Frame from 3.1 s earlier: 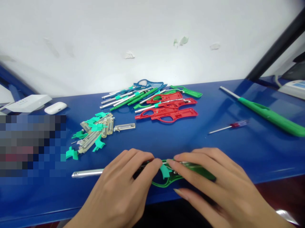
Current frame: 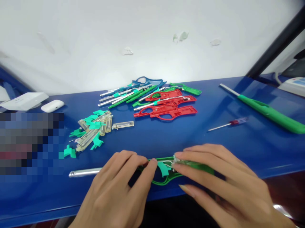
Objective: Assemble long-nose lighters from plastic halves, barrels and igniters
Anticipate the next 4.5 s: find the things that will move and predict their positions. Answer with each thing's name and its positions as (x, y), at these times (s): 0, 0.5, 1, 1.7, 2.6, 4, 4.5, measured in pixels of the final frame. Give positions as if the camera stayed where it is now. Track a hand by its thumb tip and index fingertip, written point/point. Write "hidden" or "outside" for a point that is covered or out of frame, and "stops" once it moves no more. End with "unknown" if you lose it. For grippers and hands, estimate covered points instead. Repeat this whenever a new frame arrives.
green lighter half with metal barrel and igniter: (164, 168) (167, 168) (167, 167) (169, 167) stops
left hand: (136, 173)/(154, 164) (152, 171)/(165, 170) (156, 171)/(169, 170) (159, 169)/(167, 173) (145, 175)/(169, 167) stops
right hand: (188, 183)/(177, 170) (187, 182)/(177, 169) (188, 182)/(177, 170) (193, 167)/(180, 163) (190, 168)/(178, 160) (196, 158)/(184, 164) (199, 162)/(183, 163)

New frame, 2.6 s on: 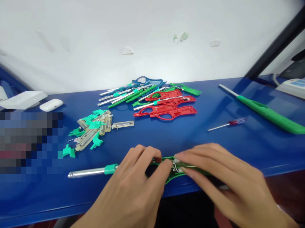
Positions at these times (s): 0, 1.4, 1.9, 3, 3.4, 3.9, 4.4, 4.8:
left hand: (145, 175)/(169, 166) (146, 174)/(171, 163) (147, 176)/(170, 164) (147, 172)/(171, 162) (144, 176)/(171, 162) (143, 175)/(173, 166) (144, 175)/(174, 167) (147, 174)/(179, 163)
right hand: (190, 168)/(178, 159) (196, 157)/(184, 164) (199, 161)/(183, 163) (197, 161)/(181, 161) (198, 158)/(182, 160) (197, 161)/(181, 161) (196, 162)/(181, 163) (194, 161)/(183, 163)

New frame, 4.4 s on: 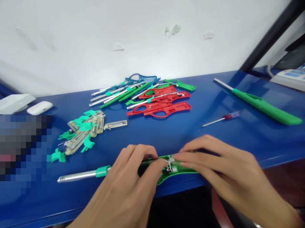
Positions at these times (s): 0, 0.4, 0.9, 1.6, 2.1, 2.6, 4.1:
green lighter half with metal barrel and igniter: (166, 167) (167, 167) (166, 167) (164, 168) (164, 168) (164, 168) (151, 172)
left hand: (138, 177)/(168, 167) (140, 175)/(173, 162) (144, 175)/(168, 163) (147, 170)/(163, 172) (140, 175)/(158, 177) (145, 174)/(161, 171) (106, 155)/(121, 151)
right hand: (191, 159)/(174, 162) (187, 160)/(176, 162) (184, 175)/(173, 168) (188, 170)/(173, 171) (189, 172)/(172, 171) (188, 168)/(175, 166) (189, 165)/(179, 154)

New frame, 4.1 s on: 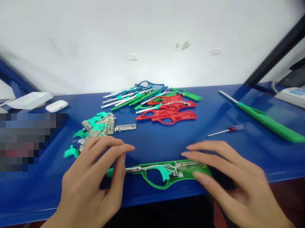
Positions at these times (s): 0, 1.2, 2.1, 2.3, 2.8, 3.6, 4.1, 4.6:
green lighter half with metal barrel and igniter: (164, 172) (158, 176) (160, 174) (161, 174) (163, 174) (159, 180) stops
green plastic lighter cover half: (186, 94) (186, 94) (186, 94) (186, 94) (185, 93) (188, 89) (174, 164) (173, 158)
left hand: (120, 154)/(133, 152) (126, 162)/(142, 158) (125, 161)/(139, 156) (126, 159)/(141, 154) (127, 161)/(141, 157) (118, 157)/(123, 133) (113, 168)/(126, 163) (119, 163)/(128, 151)
right hand: (195, 171)/(186, 160) (188, 172)/(180, 153) (201, 101)/(192, 95) (187, 86)/(187, 79) (186, 95)/(187, 91) (191, 88)/(189, 87) (189, 154)/(180, 150) (191, 166)/(184, 144)

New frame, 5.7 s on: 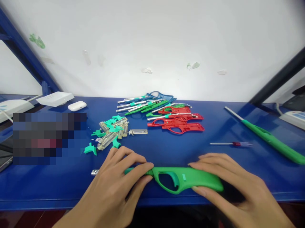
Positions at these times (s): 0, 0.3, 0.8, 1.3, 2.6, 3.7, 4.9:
left hand: (142, 170)/(155, 169) (143, 171)/(155, 170) (144, 172)/(156, 170) (146, 173)/(156, 171) (147, 177)/(157, 169) (152, 177)/(163, 170) (143, 179)/(166, 173)
right hand: (195, 185)/(192, 167) (195, 186)/(192, 169) (196, 186)/(192, 168) (195, 185)/(191, 168) (198, 185)/(189, 165) (198, 189)/(185, 167) (194, 188)/(188, 169)

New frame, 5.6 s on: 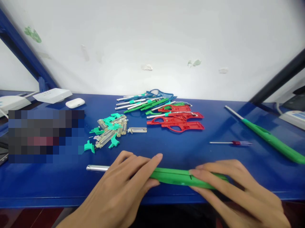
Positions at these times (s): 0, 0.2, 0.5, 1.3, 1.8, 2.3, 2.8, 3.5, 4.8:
green lighter half with metal barrel and igniter: (172, 174) (171, 175) (171, 180) (169, 177) (167, 174) (167, 171) (167, 172) (167, 172) (164, 172)
left hand: (151, 176)/(162, 161) (143, 173)/(163, 163) (145, 175)/(163, 172) (149, 176)/(161, 165) (151, 172)/(159, 169) (152, 173)/(159, 168) (150, 171)/(159, 163) (150, 172)/(159, 164) (133, 170)/(151, 171)
right hand: (204, 182)/(193, 175) (191, 186)/(186, 168) (191, 186)/(184, 171) (195, 189)/(186, 179) (200, 192)/(189, 175) (197, 183)/(188, 169) (200, 188)/(193, 170) (201, 186)/(196, 169) (204, 194)/(198, 169)

